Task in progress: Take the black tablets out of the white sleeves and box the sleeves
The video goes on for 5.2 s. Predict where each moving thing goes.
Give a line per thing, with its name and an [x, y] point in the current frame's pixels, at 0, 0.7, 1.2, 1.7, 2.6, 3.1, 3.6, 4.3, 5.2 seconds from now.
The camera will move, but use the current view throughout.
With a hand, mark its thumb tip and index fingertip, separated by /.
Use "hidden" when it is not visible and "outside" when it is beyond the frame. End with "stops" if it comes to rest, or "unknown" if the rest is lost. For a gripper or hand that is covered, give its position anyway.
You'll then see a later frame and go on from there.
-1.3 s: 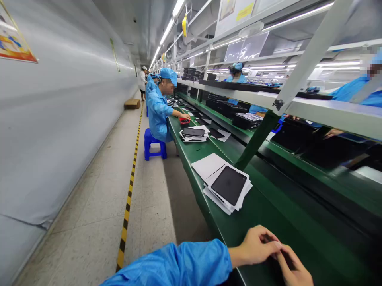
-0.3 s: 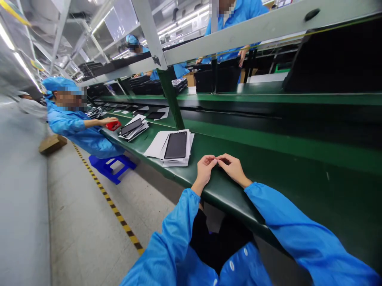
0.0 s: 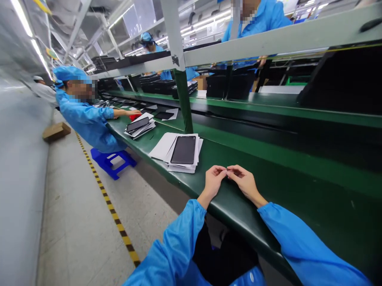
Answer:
black tablet: [183, 150] [183, 150] [191, 151] [212, 148] [212, 148] [212, 149] [247, 176] [252, 185] [252, 184]
stack of tablets and white sleeves: [183, 156] [183, 156] [192, 156] [211, 153] [211, 153] [211, 154] [246, 182] [249, 190] [249, 190]
pile of empty white sleeves: [162, 147] [162, 147] [162, 147] [176, 163] [158, 149] stops
left hand: [229, 171]/[224, 170] [205, 174]/[206, 171] [181, 160]/[176, 152] [188, 169]/[188, 162] [166, 158]/[164, 152] [199, 144]/[196, 139] unknown
right hand: [226, 172]/[226, 170] [233, 167]/[234, 170] [230, 166]/[230, 169] [237, 163]/[237, 165] [231, 165]/[231, 167] [244, 158]/[241, 160] [285, 171]/[277, 173] [243, 168]/[239, 169] [243, 168]/[244, 171]

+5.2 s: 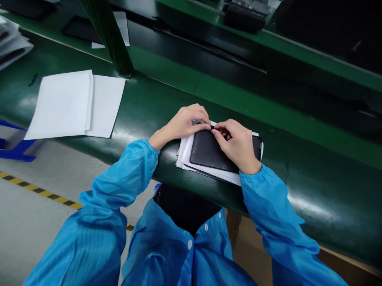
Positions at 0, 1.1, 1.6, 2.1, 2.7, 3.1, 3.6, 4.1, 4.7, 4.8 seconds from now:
left hand: [211, 126]/[209, 128] [201, 125]/[197, 121] [203, 125]/[198, 121] [205, 125]/[199, 121] [203, 125]/[198, 121] [202, 124]/[198, 122] [202, 125]/[197, 124] stops
right hand: [213, 130]/[214, 133] [206, 126]/[209, 127] [207, 125]/[210, 127] [206, 125]/[208, 126] [203, 123]/[207, 123] [206, 124]/[210, 124] [211, 127]/[211, 126] stops

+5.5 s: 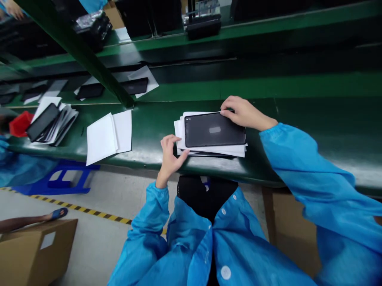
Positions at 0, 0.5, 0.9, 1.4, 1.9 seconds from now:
black tablet: [215, 130] [243, 125] [280, 129] [300, 158] [281, 163]
white sleeve: hidden [209, 132] [214, 127] [207, 124] [200, 123]
left hand: [185, 145]/[181, 138] [195, 150]/[192, 145] [236, 154]/[235, 149] [210, 149]/[211, 152] [216, 148]/[212, 144]
right hand: [216, 113]/[222, 114] [267, 123]/[270, 119] [308, 140]/[301, 135] [341, 169]/[330, 167] [317, 170]/[307, 166]

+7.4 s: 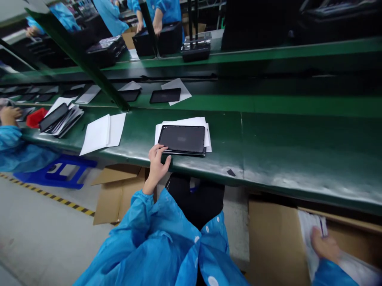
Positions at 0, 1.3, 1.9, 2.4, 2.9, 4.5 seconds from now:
cardboard box: [316, 246] outside outside outside outside [361, 277]
left hand: [167, 154]/[166, 148] [281, 204]/[270, 200] [311, 248]/[320, 246] [306, 251]/[311, 248] [304, 251]/[310, 248] unknown

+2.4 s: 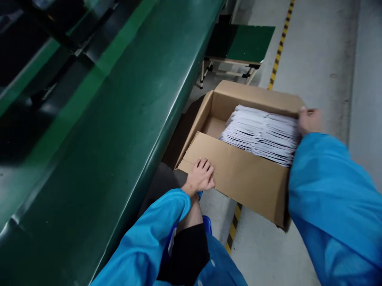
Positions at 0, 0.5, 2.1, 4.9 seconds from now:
cardboard box: [245, 151] [250, 150] [227, 150] [289, 169]
right hand: [303, 108]/[306, 108] [343, 97]/[308, 112] [265, 205]/[272, 204] [381, 198]/[377, 195]

